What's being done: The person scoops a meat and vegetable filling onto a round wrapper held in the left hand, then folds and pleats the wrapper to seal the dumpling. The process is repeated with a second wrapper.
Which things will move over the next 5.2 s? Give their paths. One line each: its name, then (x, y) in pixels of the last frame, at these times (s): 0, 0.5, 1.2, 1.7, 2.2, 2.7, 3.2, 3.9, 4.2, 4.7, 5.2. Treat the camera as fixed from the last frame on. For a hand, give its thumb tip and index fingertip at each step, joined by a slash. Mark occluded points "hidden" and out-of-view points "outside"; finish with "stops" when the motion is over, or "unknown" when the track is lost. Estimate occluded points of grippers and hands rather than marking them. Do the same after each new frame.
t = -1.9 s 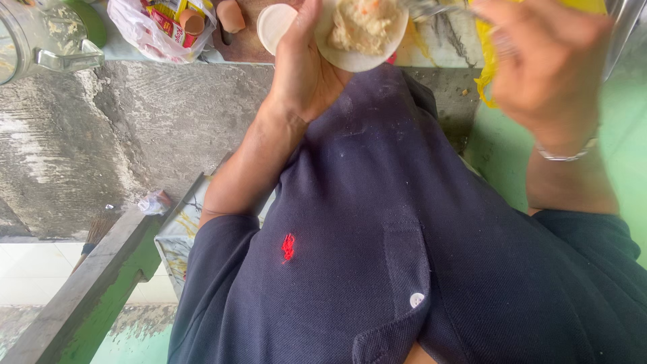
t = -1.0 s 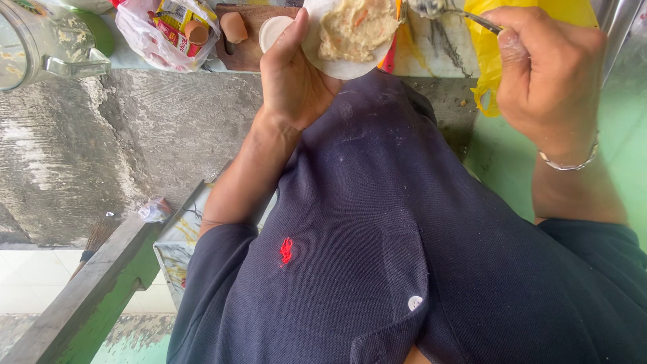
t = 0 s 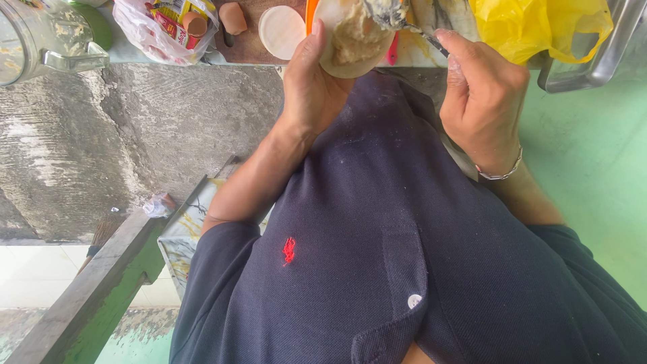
round dumpling wrapper with filling: (353, 34) (355, 39) (351, 39) (344, 36) (344, 42) (359, 63) (355, 67) (336, 46) (330, 42) (330, 40) (334, 39)
metal spoon: (425, 35) (438, 35) (446, 28) (414, 41) (397, 56) (427, 45) (420, 43) (411, 40) (432, 33) (426, 30) (399, 35)
left hand: (312, 23)/(351, 10) (306, 26)/(346, 4) (302, 20)/(344, 4) (299, 23)/(336, 5) (300, 25)/(340, 11) (315, 24)/(358, 22) (305, 30)/(347, 21) (295, 22)/(343, 17) (287, 22)/(328, 10) (289, 19)/(327, 7) (291, 18)/(332, 12)
right hand: (458, 58)/(445, 44) (473, 55)/(457, 39) (479, 50)/(463, 34) (449, 66)/(437, 49) (438, 70)/(421, 58) (505, 48)/(461, 45) (519, 33)/(471, 35) (484, 46)/(440, 49) (504, 45)/(464, 44) (503, 46)/(471, 41) (479, 46)/(458, 38)

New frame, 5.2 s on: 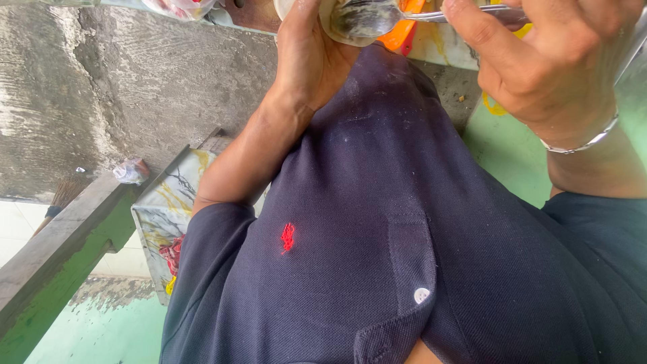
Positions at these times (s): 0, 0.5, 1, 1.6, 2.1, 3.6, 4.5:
round dumpling wrapper with filling: (358, 11) (352, 9) outside outside outside (339, 6) (412, 25)
metal spoon: (430, 16) outside (498, 11) (480, 29) (467, 20) (427, 20) (491, 30)
right hand: (512, 39)/(492, 27) (573, 29)/(559, 15) (548, 36)/(533, 33) (522, 39)/(506, 40) (510, 35)/(501, 33) (468, 38)/(459, 25) (552, 50)/(524, 33)

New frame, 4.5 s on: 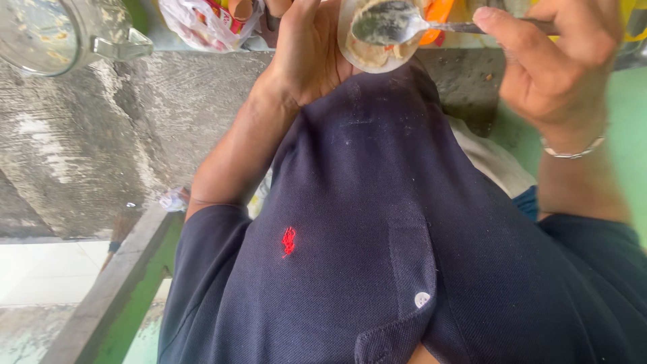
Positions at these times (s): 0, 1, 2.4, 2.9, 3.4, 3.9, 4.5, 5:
round dumpling wrapper with filling: (379, 31) (401, 42) (393, 35) (388, 26) (381, 22) (381, 26) (376, 19) (364, 4)
metal spoon: (451, 27) (471, 11) outside hidden hidden hidden hidden hidden
left hand: outside outside/(406, 19) outside/(384, 0) outside/(386, 1) outside outside outside outside
right hand: (517, 38)/(481, 26) (530, 25)/(492, 26) (570, 25)/(546, 14) unknown

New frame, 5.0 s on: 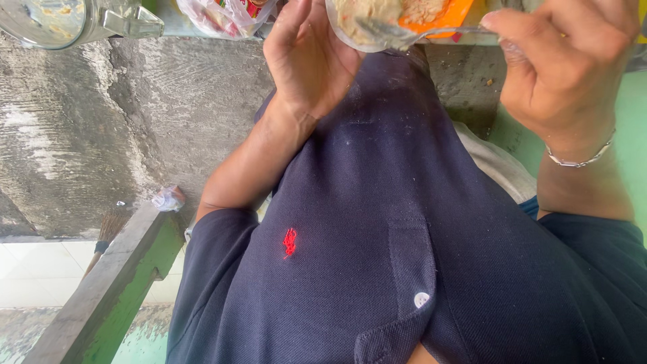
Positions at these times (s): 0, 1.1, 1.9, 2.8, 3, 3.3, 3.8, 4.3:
round dumpling wrapper with filling: (366, 14) (366, 24) (370, 26) (367, 22) (372, 23) (373, 24) (380, 19) (384, 34)
metal spoon: hidden hidden hidden (459, 50) (450, 54) (459, 52) (462, 65) (515, 49)
left hand: outside (321, 6)/(354, 1) outside (298, 23)/outside (312, 26)/outside (313, 24)/outside (310, 12)/outside (309, 27)/outside

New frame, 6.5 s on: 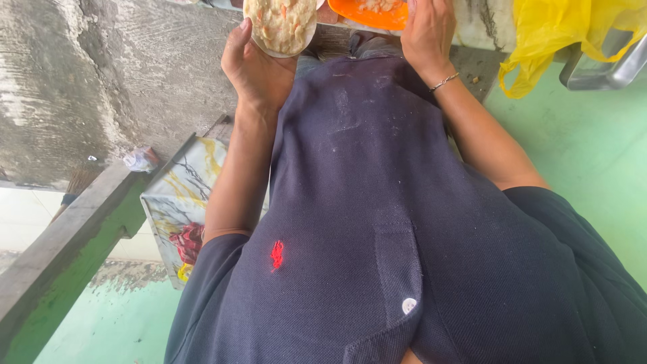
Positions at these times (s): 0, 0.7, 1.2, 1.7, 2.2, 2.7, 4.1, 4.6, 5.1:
round dumpling wrapper with filling: (281, 20) (286, 15) outside (337, 5) (332, 15) (334, 30) (311, 17) (303, 16) (310, 14)
metal spoon: hidden outside (404, 0) (390, 9) (396, 1) outside (370, 34) (375, 24) (395, 1)
left hand: (241, 24)/outside (259, 11)/outside outside outside outside outside outside outside outside

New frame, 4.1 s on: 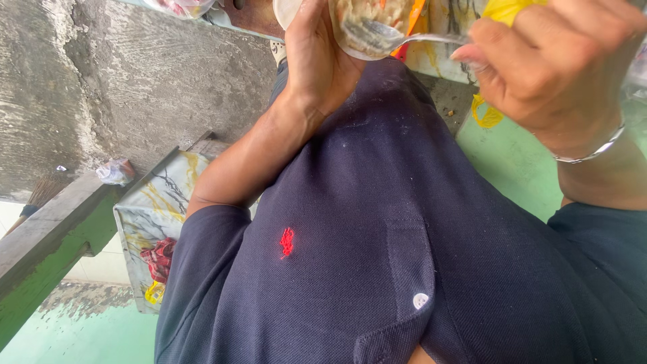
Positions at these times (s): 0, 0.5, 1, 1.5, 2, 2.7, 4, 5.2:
round dumpling wrapper with filling: (371, 20) (370, 16) (377, 15) (397, 32) (377, 34) (359, 31) (367, 19) (364, 32)
metal spoon: (433, 37) (442, 28) (470, 7) hidden hidden hidden hidden hidden
left hand: outside outside outside outside/(396, 2) outside outside outside outside
right hand: (480, 65)/(500, 51) (488, 65)/(505, 36) (503, 66)/(507, 27) (582, 15)/outside unknown

